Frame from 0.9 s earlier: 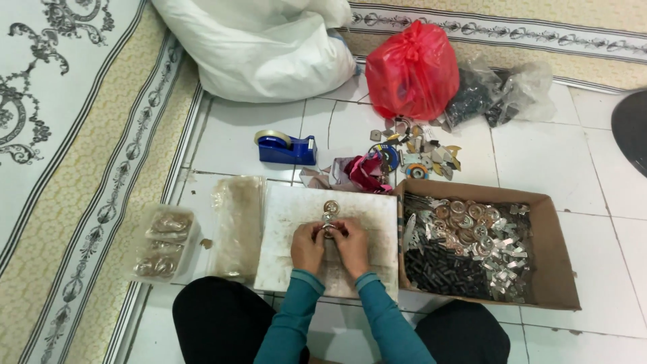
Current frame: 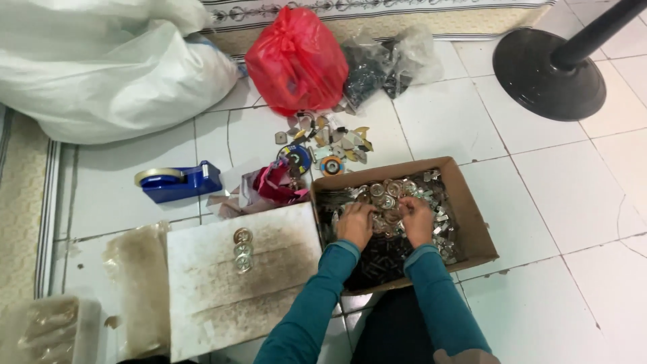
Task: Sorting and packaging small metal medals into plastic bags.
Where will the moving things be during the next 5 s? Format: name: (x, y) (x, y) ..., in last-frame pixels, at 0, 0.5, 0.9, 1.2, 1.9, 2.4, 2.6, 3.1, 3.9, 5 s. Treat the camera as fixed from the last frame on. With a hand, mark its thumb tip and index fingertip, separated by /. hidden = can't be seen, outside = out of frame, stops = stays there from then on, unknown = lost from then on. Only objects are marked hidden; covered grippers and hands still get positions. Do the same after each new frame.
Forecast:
round bronze medal: hidden hidden hidden hidden (292, 244) (255, 268) (253, 269) (250, 272) (250, 272) hidden
small round metal medal: hidden hidden hidden hidden hidden hidden hidden hidden (373, 205) (240, 225)
left hand: (371, 214)/(373, 209) (370, 209)/(370, 202) (370, 209)/(371, 202) (369, 200)/(368, 190) (280, 248)/(278, 245) (241, 271)/(231, 269) (243, 265)/(232, 256) (376, 213)/(377, 208) (372, 205)/(371, 202) (233, 228)/(207, 209)
right hand: (402, 204)/(403, 200) (380, 211)/(384, 202) (382, 206)/(383, 203) (384, 201)/(386, 199) (297, 244)/(295, 238) (250, 270)/(254, 262) (260, 256)/(264, 251) (387, 215)/(390, 209) (374, 206)/(378, 200) (243, 219)/(245, 212)

